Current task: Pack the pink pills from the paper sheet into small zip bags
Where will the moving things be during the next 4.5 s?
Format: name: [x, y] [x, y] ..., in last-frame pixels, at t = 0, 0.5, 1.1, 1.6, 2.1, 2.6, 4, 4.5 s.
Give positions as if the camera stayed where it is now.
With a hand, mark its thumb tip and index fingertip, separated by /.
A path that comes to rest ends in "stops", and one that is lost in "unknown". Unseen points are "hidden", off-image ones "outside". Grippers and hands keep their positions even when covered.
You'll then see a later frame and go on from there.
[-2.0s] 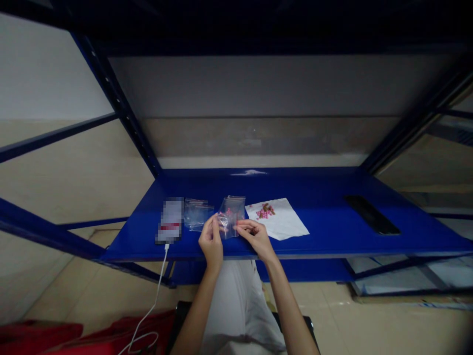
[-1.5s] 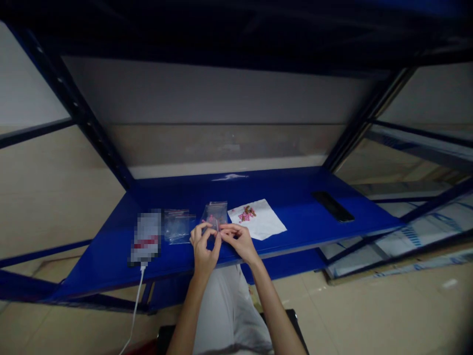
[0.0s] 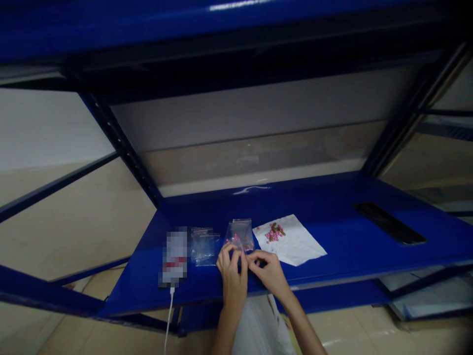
small clear zip bag: [241, 254] [239, 257] [239, 263] [241, 273] [263, 274] [247, 266] [256, 271] [256, 267]
left hand: [242, 256]/[246, 257] [242, 258]/[246, 261] [243, 268]/[246, 275] [248, 273]/[256, 274] [275, 290]/[270, 256] [262, 280]/[247, 249] [263, 275]/[263, 252] [266, 272]/[261, 247]
right hand: [246, 259]/[243, 263] [247, 260]/[245, 261] [252, 260]/[249, 258] [248, 275]/[242, 277] [262, 276]/[260, 273] [273, 244]/[271, 239] [257, 281]/[251, 261] [280, 249]/[277, 245]

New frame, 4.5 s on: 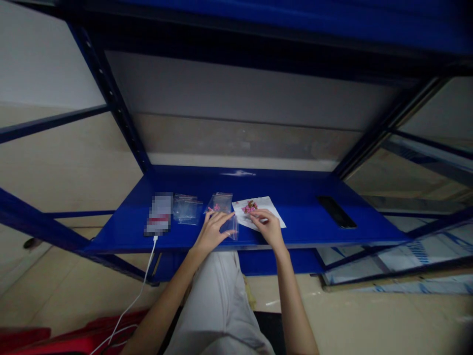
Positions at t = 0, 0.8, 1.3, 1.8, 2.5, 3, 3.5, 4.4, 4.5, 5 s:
small clear zip bag: [229, 228] [229, 222] [227, 221] [228, 221] [222, 218] [224, 220] [223, 222] [216, 216] [219, 217] [225, 223]
left hand: [236, 232]/[236, 214] [239, 226]/[234, 213] [233, 223]/[236, 212] [233, 220]/[235, 212] [228, 215]/[227, 209] [230, 218]/[227, 210] [230, 220]/[230, 212] [222, 212]/[219, 210] [226, 215]/[221, 211] [232, 218]/[228, 213]
right hand: [251, 217]/[249, 215] [251, 212]/[253, 212] [234, 218]/[232, 218] [240, 216]/[237, 214] [247, 213]/[248, 212] [247, 212]/[246, 211] [227, 219]/[224, 219] [253, 213]/[253, 210] [255, 213]/[255, 209] [249, 209]/[249, 209]

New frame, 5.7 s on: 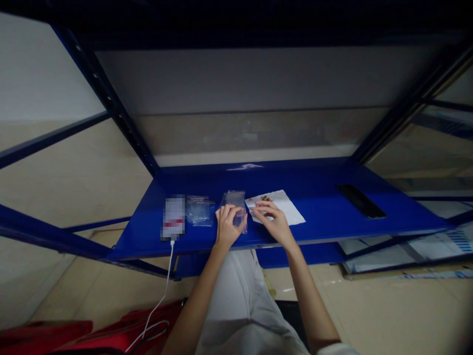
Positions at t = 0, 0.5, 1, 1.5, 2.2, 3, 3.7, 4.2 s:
right hand: [254, 213]/[251, 211] [265, 209]/[265, 209] [266, 208]/[266, 209] [245, 218]/[244, 217] [243, 220]/[240, 221] [258, 211]/[260, 208] [254, 220]/[252, 219] [244, 221]/[241, 218]

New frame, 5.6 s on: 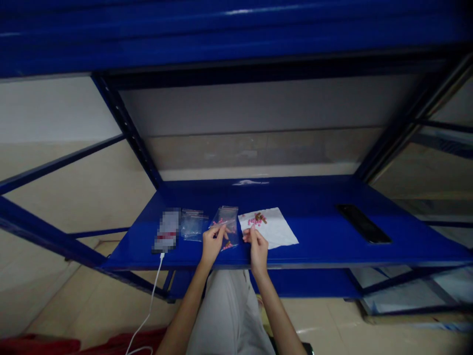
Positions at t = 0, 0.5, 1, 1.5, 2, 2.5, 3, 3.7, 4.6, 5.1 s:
small clear zip bag: [229, 237] [228, 237] [228, 238] [229, 246] [230, 244] [231, 245] stops
left hand: [225, 225]/[230, 233] [222, 224]/[228, 234] [223, 225]/[227, 230] [229, 231]/[232, 230] [227, 232]/[231, 232] [227, 230]/[230, 229] [227, 231]/[229, 232] [230, 236]/[230, 241] [225, 231]/[230, 237] [227, 234]/[229, 242]
right hand: [250, 228]/[243, 233] [258, 227]/[254, 227] [262, 227]/[256, 228] [261, 228]/[258, 229] [251, 227]/[248, 223] [236, 232]/[235, 235] [237, 233]/[237, 239] [233, 236]/[232, 236] [237, 234]/[233, 237] [237, 234]/[232, 236]

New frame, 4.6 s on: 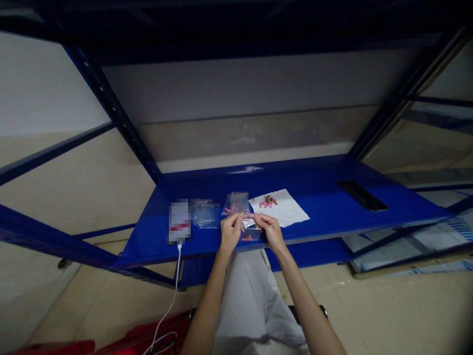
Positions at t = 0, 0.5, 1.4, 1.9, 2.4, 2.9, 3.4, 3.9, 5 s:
small clear zip bag: [251, 228] [250, 230] [250, 231] [246, 230] [239, 203] stops
small clear zip bag: [205, 214] [205, 214] [205, 214] [205, 214] [205, 214] [200, 211] [228, 244] [243, 263] [267, 311]
left hand: [243, 214]/[248, 220] [246, 217]/[247, 225] [247, 217]/[250, 229] [244, 223]/[240, 213] [219, 219]/[216, 209] [206, 219]/[210, 213] [210, 242]/[214, 235] [227, 257]/[226, 247] [266, 338]/[268, 349]
right hand: [255, 216]/[250, 220] [255, 216]/[249, 219] [251, 218]/[255, 226] [246, 220]/[246, 217] [240, 198]/[249, 186] [250, 207]/[251, 209] [238, 238]/[235, 237] [257, 264]/[251, 245] outside/[265, 321]

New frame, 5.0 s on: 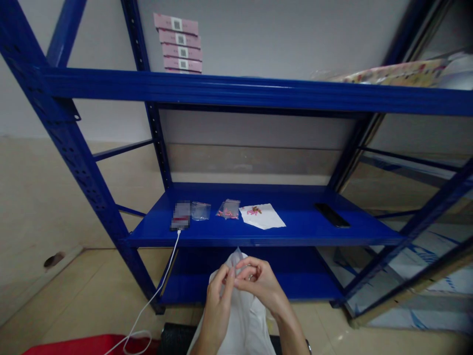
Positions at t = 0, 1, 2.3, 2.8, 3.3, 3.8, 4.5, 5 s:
small clear zip bag: [238, 263] [233, 255] [245, 233] [243, 220] [246, 218] [239, 216] stops
left hand: [234, 272]/[235, 286] [235, 255]/[238, 267] [237, 241]/[239, 248] [243, 221]/[243, 225] [244, 226]/[247, 214] [241, 222]/[240, 212] [243, 224]/[242, 212] [245, 226]/[244, 215]
right hand: [234, 284]/[236, 270] [240, 259]/[238, 258] [252, 238]/[252, 237] [243, 226]/[237, 223] [244, 220]/[242, 219] [257, 211]/[257, 213] [242, 217]/[241, 216] [252, 213]/[249, 213]

